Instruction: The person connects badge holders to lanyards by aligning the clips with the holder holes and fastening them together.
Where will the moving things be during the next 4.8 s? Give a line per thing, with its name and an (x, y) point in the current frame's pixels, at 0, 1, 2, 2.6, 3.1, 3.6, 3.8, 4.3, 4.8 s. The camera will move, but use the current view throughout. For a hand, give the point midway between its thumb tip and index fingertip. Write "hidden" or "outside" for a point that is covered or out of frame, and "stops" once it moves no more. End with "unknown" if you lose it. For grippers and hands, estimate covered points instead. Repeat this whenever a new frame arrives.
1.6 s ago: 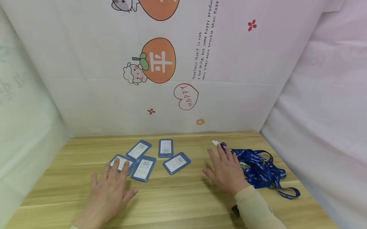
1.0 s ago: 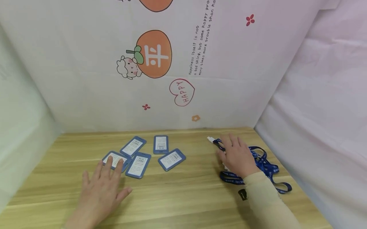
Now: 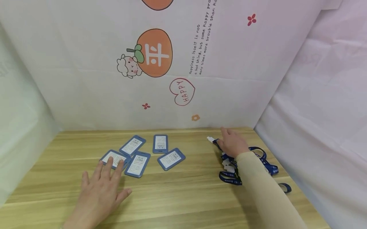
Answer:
blue lanyard with white clip: (216, 142) (214, 141) (213, 142) (210, 137) (210, 137) (210, 140) (209, 141) (209, 142) (209, 145)
left hand: (131, 176) (130, 178) (124, 175) (120, 169) (120, 163) (123, 160) (124, 159) (124, 161) (123, 165)
right hand: (224, 133) (219, 145) (217, 146) (214, 140) (213, 138) (211, 140) (211, 141) (210, 143) (209, 145)

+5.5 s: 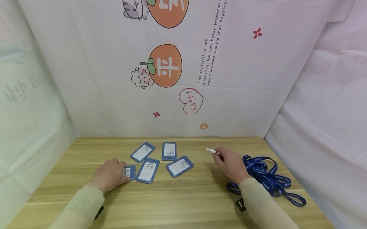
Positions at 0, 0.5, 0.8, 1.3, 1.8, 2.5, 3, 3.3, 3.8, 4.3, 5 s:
blue badge holder: (126, 172) (124, 173) (125, 173) (126, 173) (126, 174) (126, 177) (130, 181) (134, 184) (139, 187) (143, 188) (149, 192)
blue lanyard with white clip: (217, 153) (218, 153) (221, 150) (228, 144) (236, 137) (247, 137) (244, 137) (241, 139) (233, 146) (220, 153) (207, 166)
left hand: (130, 174) (129, 176) (130, 176) (130, 176) (131, 176) (132, 180) (136, 180) (139, 183) (144, 185) (148, 189) (156, 191)
right hand: (217, 155) (217, 154) (219, 151) (227, 145) (236, 139) (247, 130) (246, 129) (241, 132) (233, 138) (220, 147) (207, 161)

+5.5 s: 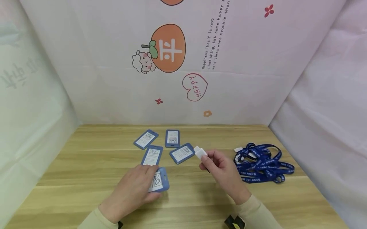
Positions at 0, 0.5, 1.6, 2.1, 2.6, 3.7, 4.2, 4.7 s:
blue badge holder: (156, 181) (159, 182) (162, 182) (163, 182) (164, 182) (166, 183) stops
blue lanyard with white clip: (205, 159) (199, 165) (189, 175) (188, 178) stops
left hand: (163, 180) (166, 182) (171, 180) (171, 180) (172, 181) (175, 182) stops
right hand: (205, 157) (200, 165) (190, 175) (189, 179) (188, 182) stops

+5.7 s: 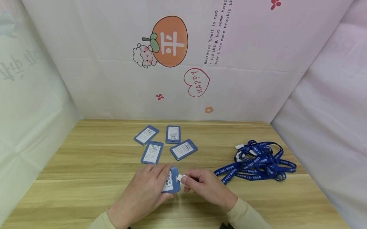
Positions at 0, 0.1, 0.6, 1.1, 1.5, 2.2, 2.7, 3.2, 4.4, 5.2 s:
blue badge holder: (167, 181) (167, 181) (168, 183) (168, 186) (169, 188) (170, 191) (170, 192) (169, 191) (167, 186) (160, 186)
blue lanyard with white clip: (188, 179) (188, 179) (187, 181) (188, 184) (188, 186) (189, 189) (189, 190) (188, 189) (191, 182) (193, 179)
left hand: (176, 180) (176, 180) (177, 183) (178, 185) (178, 187) (178, 191) (179, 192) (178, 191) (175, 187) (170, 186)
right hand: (185, 181) (185, 181) (186, 184) (186, 188) (186, 190) (187, 194) (186, 195) (186, 193) (189, 185) (202, 178)

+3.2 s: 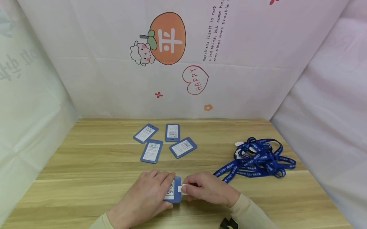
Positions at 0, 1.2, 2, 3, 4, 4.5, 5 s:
blue badge holder: (169, 190) (166, 184) (160, 184) (150, 183) (134, 183) (128, 184) (126, 188)
blue lanyard with white clip: (188, 187) (191, 180) (192, 177) (201, 166) (208, 162) (208, 166) (209, 173)
left hand: (178, 189) (175, 185) (170, 184) (161, 182) (146, 181) (139, 182) (137, 186)
right hand: (186, 191) (189, 183) (201, 176) (215, 162) (231, 157) (239, 160) (246, 168)

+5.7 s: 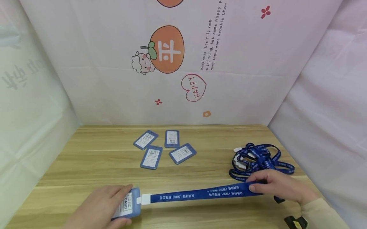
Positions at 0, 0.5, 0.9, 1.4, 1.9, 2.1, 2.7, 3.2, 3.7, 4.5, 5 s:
blue badge holder: (125, 204) (127, 219) (131, 224) (132, 224) (132, 224) (132, 224) (132, 225) (133, 225) (133, 224) (136, 221) (137, 221)
blue lanyard with white clip: (209, 193) (210, 210) (211, 223) (211, 224) (211, 224) (211, 224) (211, 224) (211, 224) (213, 223) (218, 223) (218, 224)
left hand: (137, 204) (139, 221) outside stops
right hand: (253, 187) (261, 203) (266, 216) (269, 220) (268, 220) (268, 220) (268, 220) (268, 220) (274, 219) (288, 218) (292, 218)

